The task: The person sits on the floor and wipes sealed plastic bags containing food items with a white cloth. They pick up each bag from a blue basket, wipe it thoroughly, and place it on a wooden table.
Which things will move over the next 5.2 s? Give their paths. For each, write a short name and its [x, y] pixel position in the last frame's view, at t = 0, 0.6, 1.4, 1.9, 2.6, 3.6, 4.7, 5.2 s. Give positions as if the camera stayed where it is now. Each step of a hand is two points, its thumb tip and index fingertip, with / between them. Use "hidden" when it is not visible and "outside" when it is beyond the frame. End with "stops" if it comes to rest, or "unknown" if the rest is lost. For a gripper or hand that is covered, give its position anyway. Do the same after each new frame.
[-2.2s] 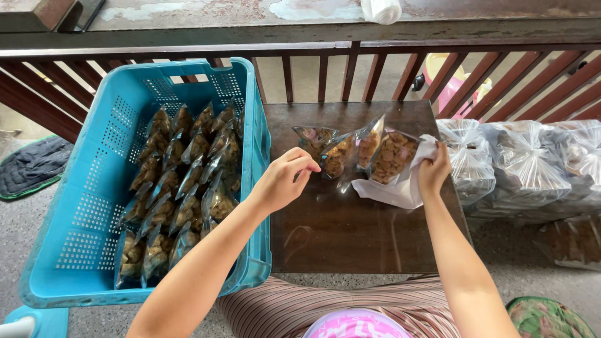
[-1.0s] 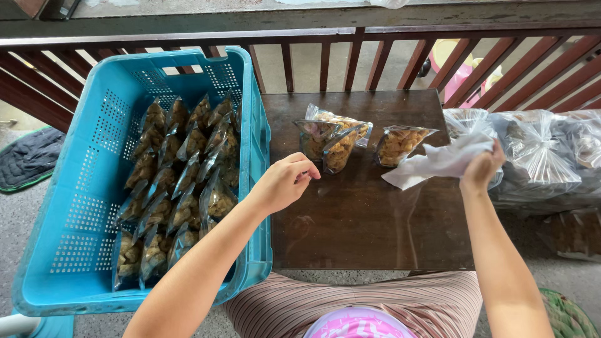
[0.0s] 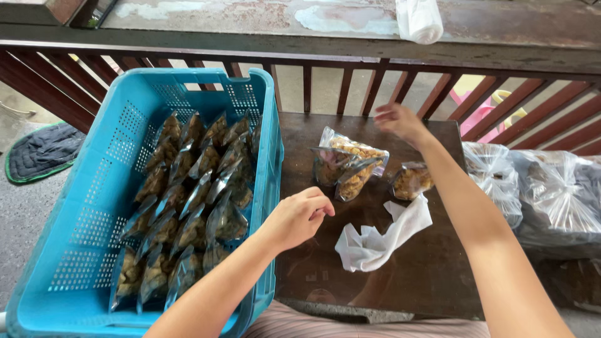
white cloth: [383, 239] [383, 239] [383, 239] [383, 239] [383, 239] [468, 219] [453, 236] [453, 236]
clear bag of brown snacks: [411, 181] [411, 181] [411, 181] [411, 181] [411, 181] [411, 181] [423, 198] [415, 187]
clear bag of brown snacks: [355, 150] [346, 128] [380, 142] [378, 146] [382, 175] [386, 171] stops
left hand: [321, 213]/[328, 213] [320, 201]/[326, 200] [322, 203]/[329, 204] [322, 204]/[328, 206] [322, 206]/[329, 208] [325, 217]/[332, 221] [320, 221]/[328, 225] [320, 222]/[330, 226]
right hand: [374, 125]/[376, 115] [352, 150]/[356, 122] [383, 150]/[389, 122] [381, 146]/[387, 132] [383, 180]/[381, 159] [527, 234]/[520, 224] [467, 196]/[445, 177] [456, 186]/[467, 166]

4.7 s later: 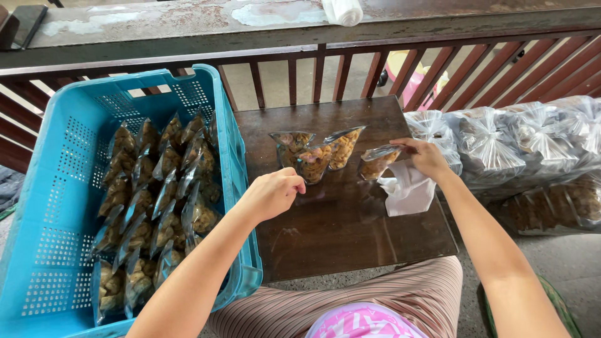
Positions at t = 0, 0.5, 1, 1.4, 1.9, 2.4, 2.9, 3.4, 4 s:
white cloth: [408, 191] [408, 191] [339, 208] [314, 208] [319, 196] [317, 195] [299, 199] [314, 206] [389, 202]
clear bag of brown snacks: [212, 130] [212, 130] [212, 130] [212, 130] [212, 130] [212, 130] [220, 130] [202, 125] [318, 218]
left hand: [291, 189]/[299, 192] [292, 190]/[301, 193] [332, 201]/[324, 180] [331, 198]/[327, 191] [292, 159]/[289, 158] [202, 128]/[203, 120] [211, 129]/[205, 124] [186, 99]/[182, 104] [319, 155]/[317, 156]
right hand: [412, 155]/[393, 141] [403, 148]/[408, 129] [347, 185]/[345, 175] [328, 214]/[337, 167] [364, 212]/[354, 203] [333, 166]/[318, 170] [296, 175]/[297, 159] [340, 192]/[327, 183] [378, 198]/[374, 182]

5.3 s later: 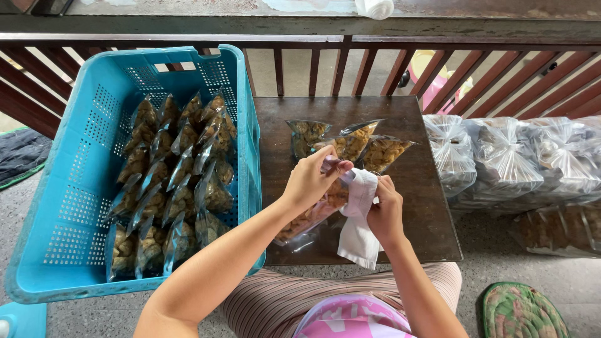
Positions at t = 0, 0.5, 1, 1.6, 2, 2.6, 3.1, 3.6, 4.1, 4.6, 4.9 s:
white cloth: [360, 216] [352, 211] [371, 209] [352, 205] [355, 200] [351, 198] [351, 197] [349, 192] [356, 202] [352, 184] [351, 172]
clear bag of brown snacks: [317, 207] [305, 221] [310, 215] [314, 220] [311, 219] [309, 210] [307, 211] [304, 219] [309, 209] [319, 199] [319, 182]
left hand: [352, 168]/[335, 165] [338, 176]/[334, 169] [332, 170]/[327, 165] [343, 170]/[337, 165] [329, 168]/[341, 158] [329, 157]/[332, 156] [329, 158]/[333, 160] [331, 170]/[340, 158] [331, 152]/[327, 158] [307, 131]/[302, 122] [341, 153]/[327, 134]
right hand: [363, 194]/[364, 182] [351, 209]/[348, 188] [381, 200]/[378, 185] [358, 178]/[358, 164] [351, 188]/[346, 176] [361, 188]/[352, 174] [363, 204]/[355, 188] [352, 187]/[342, 168] [363, 194]/[361, 186] [346, 193]/[347, 176] [352, 186]/[347, 173]

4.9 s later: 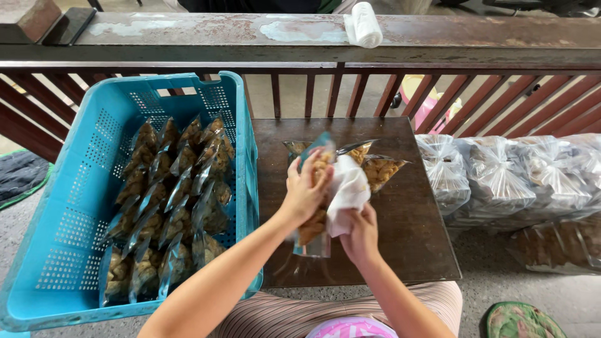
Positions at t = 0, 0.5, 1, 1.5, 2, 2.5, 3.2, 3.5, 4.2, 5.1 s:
white cloth: [347, 192] [341, 162] [343, 171] [321, 208] [338, 220] [328, 193] [394, 229] [377, 235] [372, 211] [230, 203]
clear bag of brown snacks: [316, 202] [322, 218] [317, 208] [297, 173] [330, 177] [314, 181] [317, 214] [331, 218] [353, 175] [353, 175]
clear bag of brown snacks: [209, 215] [209, 215] [209, 215] [209, 215] [209, 215] [209, 215] [209, 215] [209, 215] [209, 215] [165, 213]
left hand: [337, 174]/[323, 156] [336, 176]/[333, 160] [341, 187]/[332, 163] [286, 151]/[286, 146] [314, 159]/[317, 149] [311, 154]/[320, 156] [339, 182]/[335, 185] [338, 205]/[343, 181] [336, 211]/[336, 194] [195, 185]/[193, 185]
right hand: [347, 206]/[343, 194] [337, 167]/[332, 159] [328, 186]/[329, 173] [308, 223]/[313, 197] [334, 219]/[333, 199] [309, 205]/[319, 178] [395, 213]/[395, 205] [380, 215]/[370, 200] [385, 179]/[392, 169] [218, 180]/[214, 156]

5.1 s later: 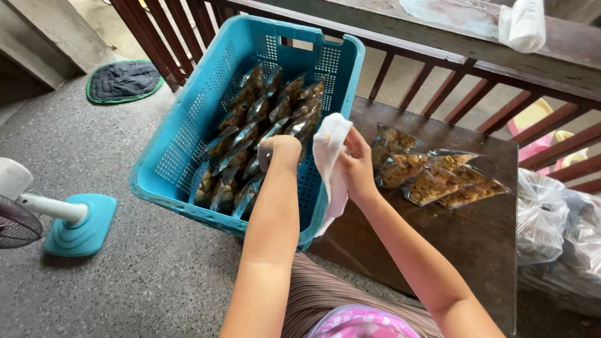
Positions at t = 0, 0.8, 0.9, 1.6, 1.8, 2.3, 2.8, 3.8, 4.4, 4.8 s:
white cloth: [331, 169] [461, 209] [455, 236] [423, 230] [423, 233] [439, 238] [428, 240] [469, 248] [450, 251] [436, 246]
clear bag of brown snacks: [267, 158] [423, 207] [421, 221] [373, 237] [370, 234] [380, 237] [388, 229] [429, 217] [438, 226] [431, 226]
left hand: [293, 141]/[290, 141] [433, 129]/[426, 130] [445, 145]/[431, 154] [420, 206]/[421, 196] [420, 207]/[418, 197] [423, 195]/[433, 193] [419, 191]/[434, 188] [448, 188]/[448, 186] [440, 220]/[459, 199] [429, 215]/[431, 212]
right hand: [329, 144]/[331, 119] [458, 201]/[471, 182] [462, 217]/[475, 197] [421, 227]/[440, 210] [421, 226]/[435, 210] [454, 228]/[439, 202] [443, 232]/[442, 210] [478, 246]/[487, 228] [471, 234]/[471, 222] [446, 236]/[452, 218]

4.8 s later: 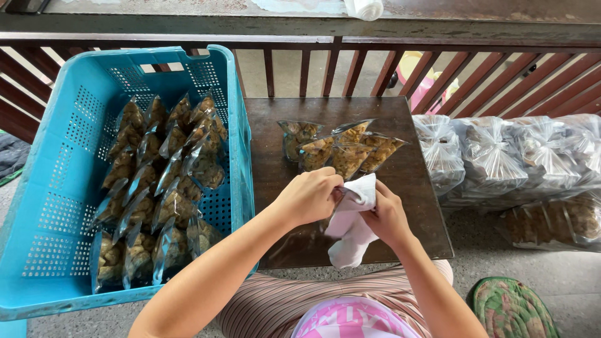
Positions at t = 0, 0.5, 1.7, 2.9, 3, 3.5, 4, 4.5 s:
white cloth: [354, 218] [359, 218] [366, 216] [366, 214] [364, 213] [362, 217] [368, 211] [380, 206]
clear bag of brown snacks: [338, 205] [338, 210] [343, 212] [335, 207] [336, 209] [340, 222] [351, 212] [354, 214]
left hand: [334, 194]/[336, 190] [340, 194]/[338, 190] [346, 196]/[350, 183] [336, 186]/[341, 180] [337, 188]/[343, 180] [347, 199]/[345, 193] [347, 195]/[347, 190] [350, 200]/[358, 187]
right hand: [360, 205]/[358, 187] [371, 202]/[365, 185] [380, 200]/[374, 186] [380, 197]/[372, 181] [378, 195]/[374, 184] [371, 206]/[367, 193] [376, 203]/[370, 187] [388, 197]/[382, 188]

